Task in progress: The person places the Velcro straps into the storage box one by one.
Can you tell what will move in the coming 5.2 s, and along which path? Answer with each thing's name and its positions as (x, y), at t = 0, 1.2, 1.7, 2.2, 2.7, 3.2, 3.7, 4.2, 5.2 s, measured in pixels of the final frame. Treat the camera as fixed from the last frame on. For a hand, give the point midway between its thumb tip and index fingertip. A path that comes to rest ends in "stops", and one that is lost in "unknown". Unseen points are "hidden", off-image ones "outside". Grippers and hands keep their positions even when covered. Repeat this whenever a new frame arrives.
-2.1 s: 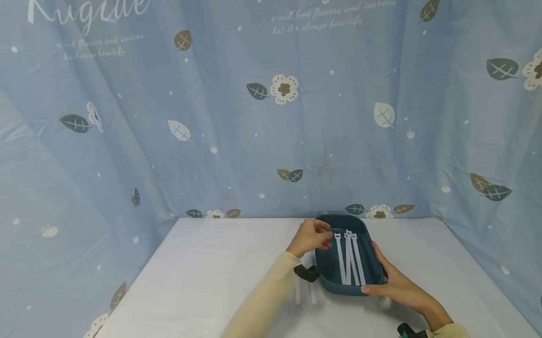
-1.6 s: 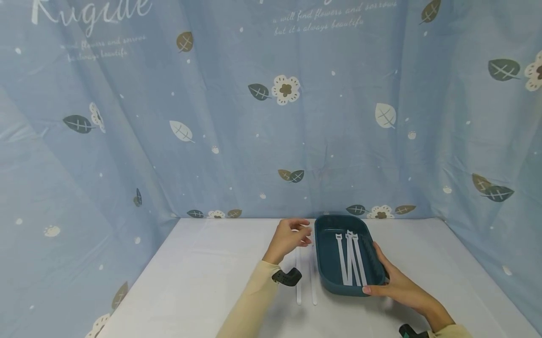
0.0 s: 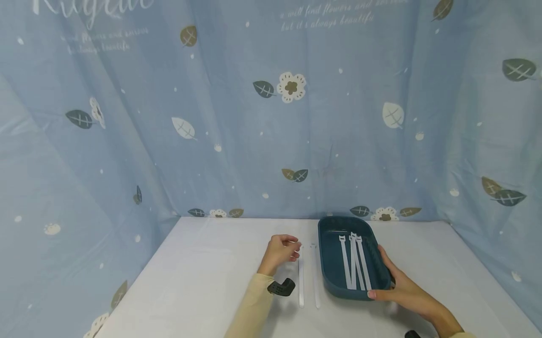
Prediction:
white Velcro strap: (301, 274) (301, 274) (302, 279) (303, 279) (306, 279) (307, 278) (307, 272) (307, 268) (307, 256)
left hand: (298, 245) (302, 257) (299, 259) (303, 265) (304, 266) (304, 263) (303, 258) (303, 253) (306, 241)

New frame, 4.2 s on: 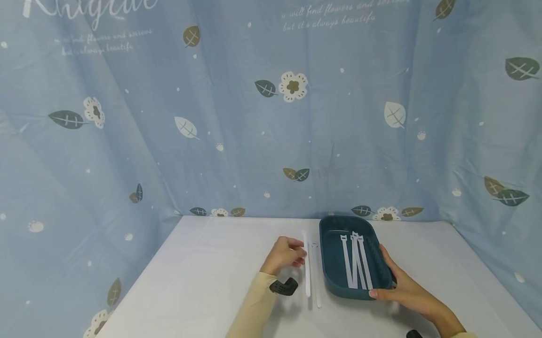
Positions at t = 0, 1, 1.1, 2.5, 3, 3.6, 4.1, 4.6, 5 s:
white Velcro strap: (307, 263) (310, 252) (311, 251) (333, 243) (340, 245) (344, 250) (344, 253) stops
left hand: (304, 253) (307, 240) (308, 240) (331, 230) (337, 234) (341, 239) (342, 242) stops

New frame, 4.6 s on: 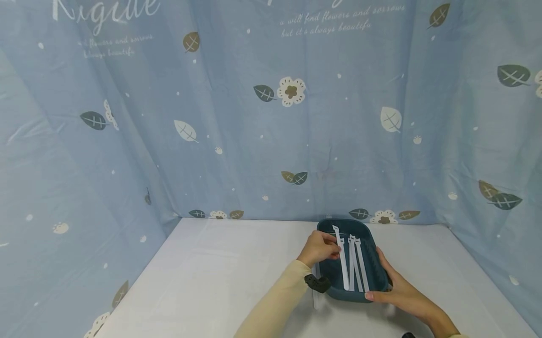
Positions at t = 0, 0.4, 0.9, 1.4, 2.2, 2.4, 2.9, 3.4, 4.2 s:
left hand: (339, 247) (340, 249) (339, 249) (340, 250) (333, 241) (324, 234) (304, 231) (298, 234) (298, 249)

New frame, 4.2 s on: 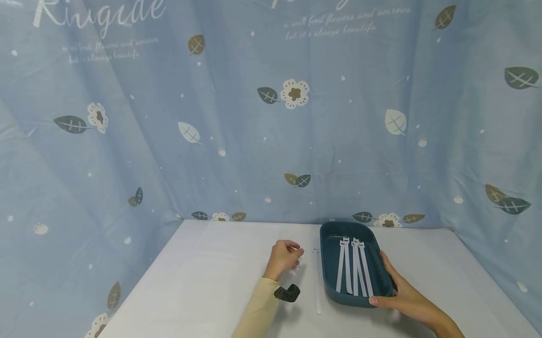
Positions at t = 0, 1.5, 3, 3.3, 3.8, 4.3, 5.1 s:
white Velcro strap: (317, 281) (317, 281) (307, 282) (307, 282) (303, 272) (303, 265) (309, 252)
left hand: (301, 252) (315, 268) (309, 272) (307, 267) (303, 258) (305, 254) (312, 240)

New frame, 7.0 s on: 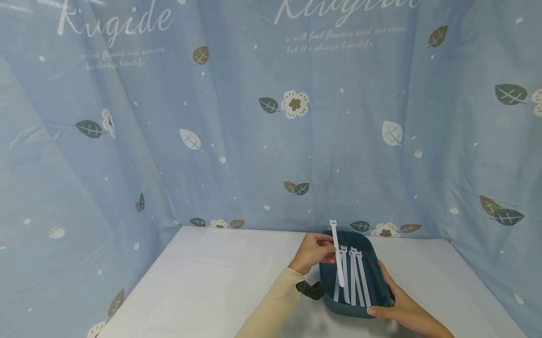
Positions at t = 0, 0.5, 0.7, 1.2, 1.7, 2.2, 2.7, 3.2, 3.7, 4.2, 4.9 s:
white Velcro strap: (338, 253) (342, 258) (343, 260) (343, 264) (343, 267) (343, 269) (342, 269) (341, 270) (342, 272) stops
left hand: (335, 246) (339, 251) (340, 254) (341, 257) (341, 261) (340, 263) stops

